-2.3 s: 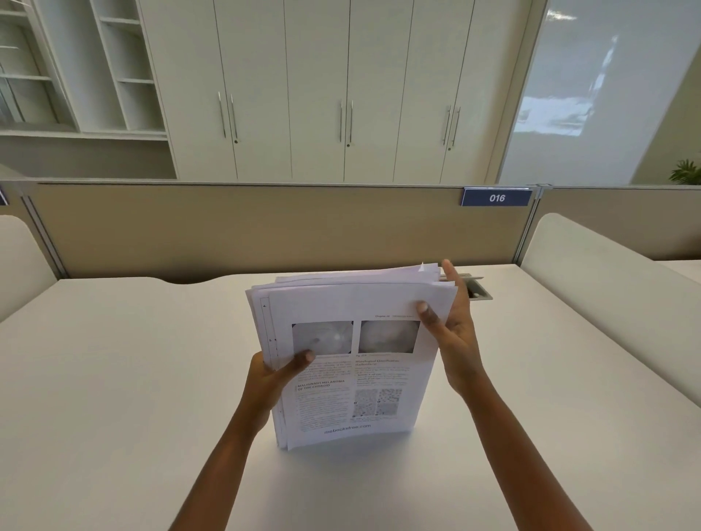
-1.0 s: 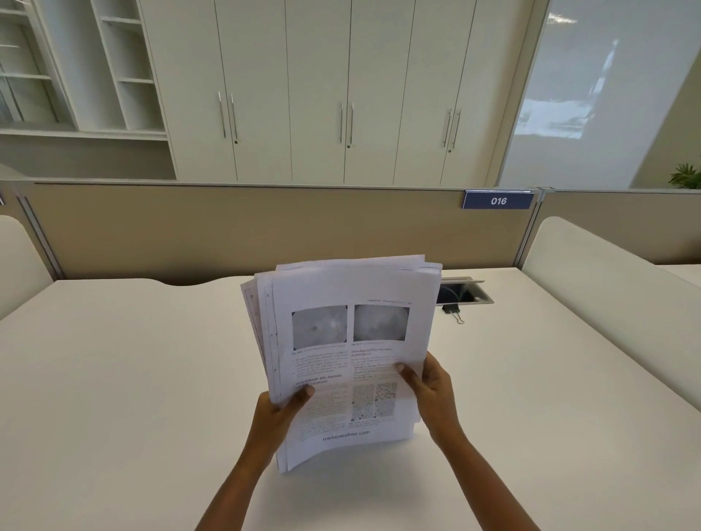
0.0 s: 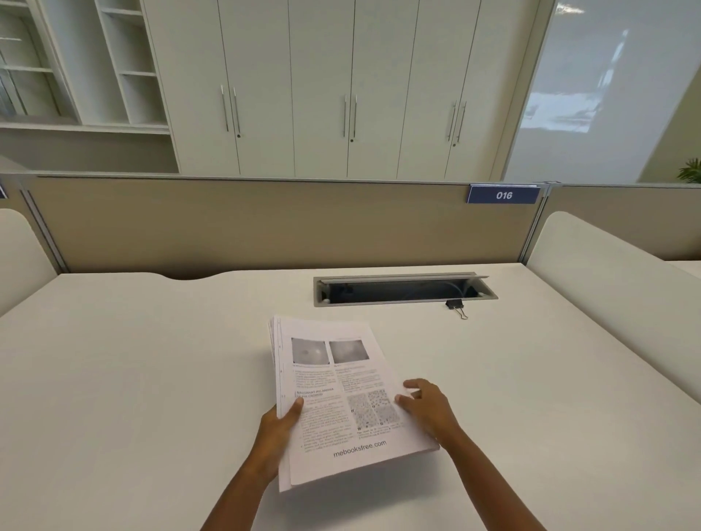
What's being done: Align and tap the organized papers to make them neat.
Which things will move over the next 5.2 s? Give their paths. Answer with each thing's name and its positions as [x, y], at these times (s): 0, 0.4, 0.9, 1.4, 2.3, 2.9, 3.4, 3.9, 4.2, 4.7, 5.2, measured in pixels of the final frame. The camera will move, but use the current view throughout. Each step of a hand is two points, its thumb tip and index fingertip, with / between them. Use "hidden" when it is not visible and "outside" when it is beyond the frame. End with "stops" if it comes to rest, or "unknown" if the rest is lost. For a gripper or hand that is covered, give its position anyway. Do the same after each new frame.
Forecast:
stack of printed papers: [343, 394] [341, 407] [343, 413] [345, 407] [341, 399] [356, 348] [356, 349] [361, 353] [360, 354] [355, 349] [355, 356]
printed sheet with gray photos: [346, 394] [344, 407] [354, 411] [384, 303] [339, 392] hidden hidden hidden hidden hidden hidden
left hand: [304, 403]/[313, 402] [284, 405]/[307, 412] [310, 412]/[311, 413] [303, 415]/[305, 401] [305, 419]/[307, 409] [320, 357]/[319, 341] [313, 341]/[309, 316] [298, 257]/[297, 241] [305, 262]/[310, 271] [264, 258]/[264, 247] [239, 248]/[252, 261]
right hand: [398, 396]/[404, 384] [397, 417]/[407, 411] [401, 424]/[409, 415] [396, 357]/[390, 352] [318, 431]/[317, 421] [402, 349]/[406, 338] [403, 344]/[409, 329] [418, 319]/[423, 297] [422, 319]/[417, 305] [426, 321]/[414, 319] [408, 334]/[408, 328]

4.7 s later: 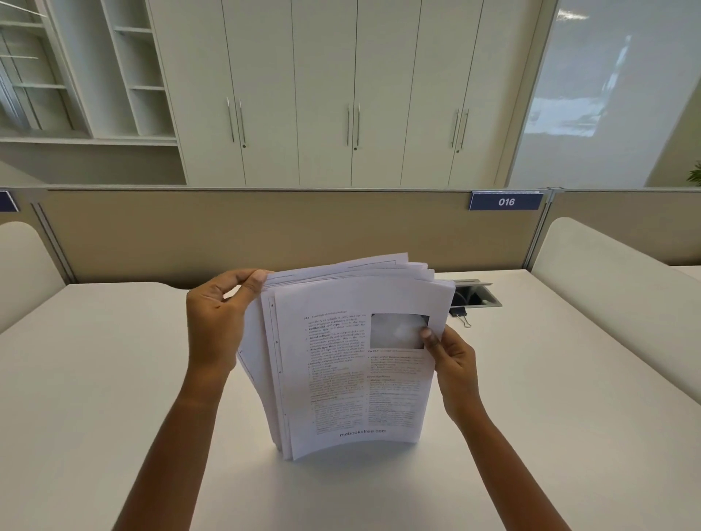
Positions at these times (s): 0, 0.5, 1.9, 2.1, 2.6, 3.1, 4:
stack of printed papers: [353, 359] [354, 367] [400, 354] [379, 364] [383, 380] [367, 371] [350, 368]
bordered worksheet with watermark: [318, 269] [327, 265] [260, 325] [271, 332] [337, 317] hidden hidden
left hand: [261, 269]/[261, 258] [236, 260]/[248, 273] [192, 265]/[199, 271] [264, 262]/[274, 268] [308, 263]/[318, 281] [274, 334]/[319, 340] [268, 312]/[271, 288]
right hand: [424, 331]/[413, 328] [407, 344]/[407, 338] [458, 322]/[465, 331] [435, 325]/[436, 329] [426, 330]/[427, 332] [416, 328]/[416, 336] [411, 342]/[418, 317]

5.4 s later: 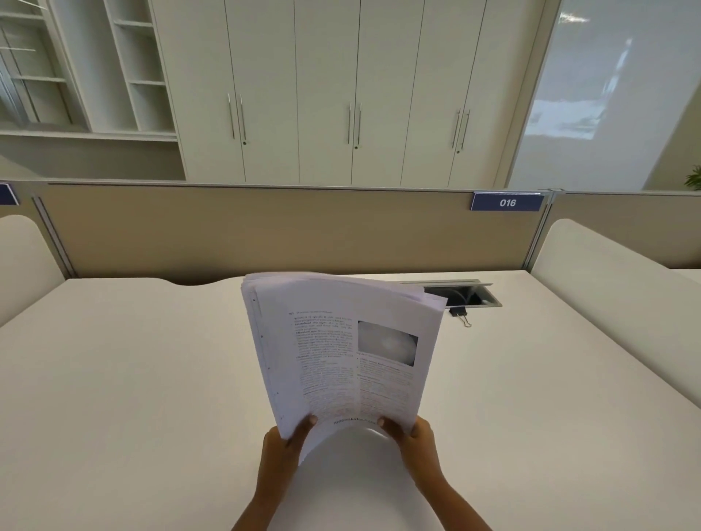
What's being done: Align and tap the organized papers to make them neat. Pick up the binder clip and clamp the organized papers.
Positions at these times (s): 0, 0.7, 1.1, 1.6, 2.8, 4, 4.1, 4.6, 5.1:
stack of printed papers: [345, 361] [347, 372] [350, 364] [344, 363] [335, 404] [325, 388] stops
black binder clip: [459, 313] [459, 313] [459, 313] [459, 313] [459, 313] [459, 313] [459, 310] [449, 316] [411, 344]
left hand: [310, 419]/[305, 410] [312, 396]/[301, 371] [316, 370]/[309, 343] [318, 407]/[308, 390] [306, 411]/[276, 403] [440, 345]/[425, 324] [440, 346]/[426, 327] [439, 341]/[427, 326] [410, 342]/[417, 337]
right hand: [380, 422]/[380, 421] [392, 396]/[392, 381] [387, 387]/[397, 366] [394, 406]/[394, 387] [381, 412]/[393, 403] [463, 323]/[469, 315] [461, 319]/[468, 314] [456, 330]/[459, 335] [407, 366]/[411, 374]

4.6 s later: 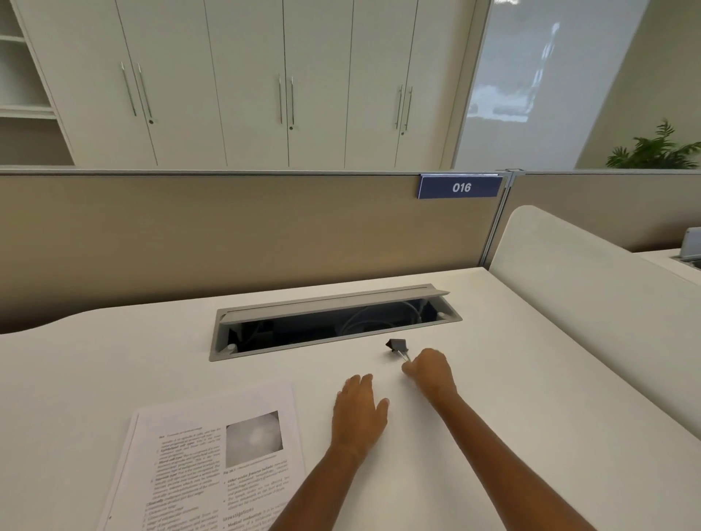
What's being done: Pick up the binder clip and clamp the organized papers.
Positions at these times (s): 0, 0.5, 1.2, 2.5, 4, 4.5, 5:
stack of printed papers: [208, 473] [208, 473] [208, 473] [208, 473] [208, 473] [208, 473] [236, 515]
black binder clip: [398, 347] [333, 433] outside outside outside outside outside
left hand: [385, 392]/[368, 367] [335, 420]/[346, 409] outside [224, 525]/outside outside outside/[106, 529] outside
right hand: [408, 365]/[412, 374] [329, 471]/[334, 494] outside [288, 517]/outside outside [370, 489]/[373, 508] [347, 498]/[375, 456]

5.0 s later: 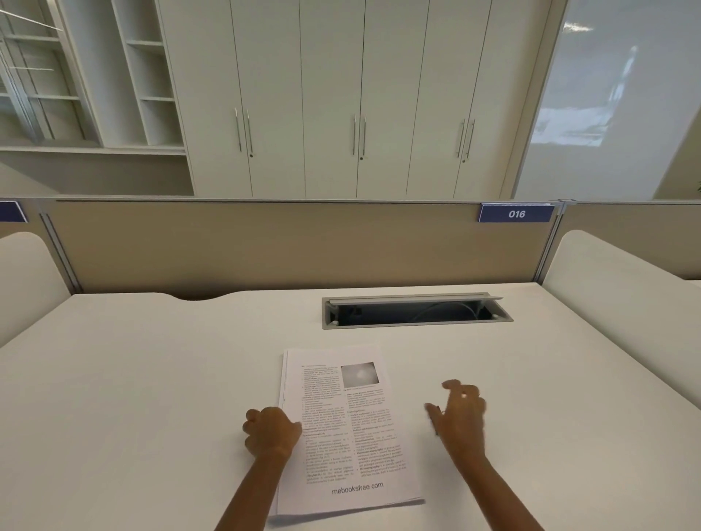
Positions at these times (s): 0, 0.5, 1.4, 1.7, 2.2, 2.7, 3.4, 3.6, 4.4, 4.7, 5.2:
stack of printed papers: [345, 425] [342, 425] [344, 413] [349, 376] [345, 364] [347, 365] [353, 357] [353, 359] [350, 359] stops
black binder clip: [440, 421] [442, 421] [442, 421] [442, 421] [442, 421] [442, 421] [442, 421] [442, 421] [444, 413] [437, 408] [431, 401]
left hand: [297, 419]/[276, 421] [292, 416]/[287, 425] [302, 404]/[299, 392] [305, 377]/[305, 363] [312, 358]/[314, 336] [310, 317]/[308, 303] [312, 309]/[311, 312] [305, 305]/[304, 308] [303, 304]/[302, 305] [303, 305]/[302, 306] [300, 296]/[302, 306]
right hand: [427, 405]/[444, 386] [365, 449]/[377, 416] [368, 435]/[388, 396] [385, 382]/[388, 378] [385, 374]/[388, 362] [384, 375]/[395, 353] [394, 366]/[394, 365] [428, 375]/[424, 380] [452, 407]/[460, 414] [445, 406]/[453, 412] [439, 396]/[439, 399]

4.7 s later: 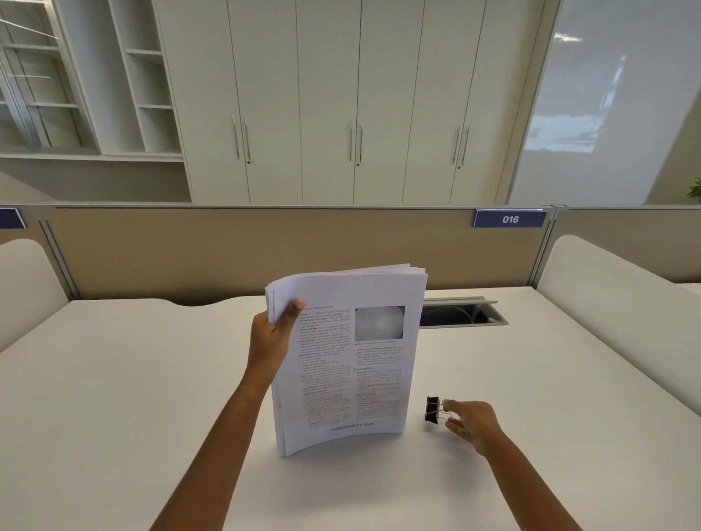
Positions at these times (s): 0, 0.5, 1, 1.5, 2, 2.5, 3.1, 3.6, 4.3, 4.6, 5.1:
stack of printed papers: [346, 358] [347, 358] [346, 359] [345, 361] [345, 361] [347, 367] [349, 366] [351, 361] [350, 357] [350, 330] [349, 345]
black binder clip: [434, 409] [428, 402] [436, 331] [348, 316] [329, 295] [322, 286] [307, 285] [300, 293] [300, 280] [271, 253] [285, 259]
left hand: [302, 309]/[301, 310] [299, 300]/[301, 310] [298, 298]/[299, 313] [300, 298]/[302, 309] [301, 300]/[301, 311] [304, 310]/[304, 313] [308, 311]/[310, 309] [314, 306]/[310, 317] [306, 294]/[305, 313] [283, 268]/[287, 276] [296, 293]/[286, 291]
right hand: [442, 408]/[450, 414] [435, 398]/[436, 401] [449, 327]/[444, 323] [376, 304]/[368, 307] [358, 296]/[351, 293] [347, 285]/[350, 260] [345, 272]/[333, 258] [338, 269]/[321, 260] [344, 271]/[341, 211] [394, 306]/[419, 279] [406, 371]/[402, 370]

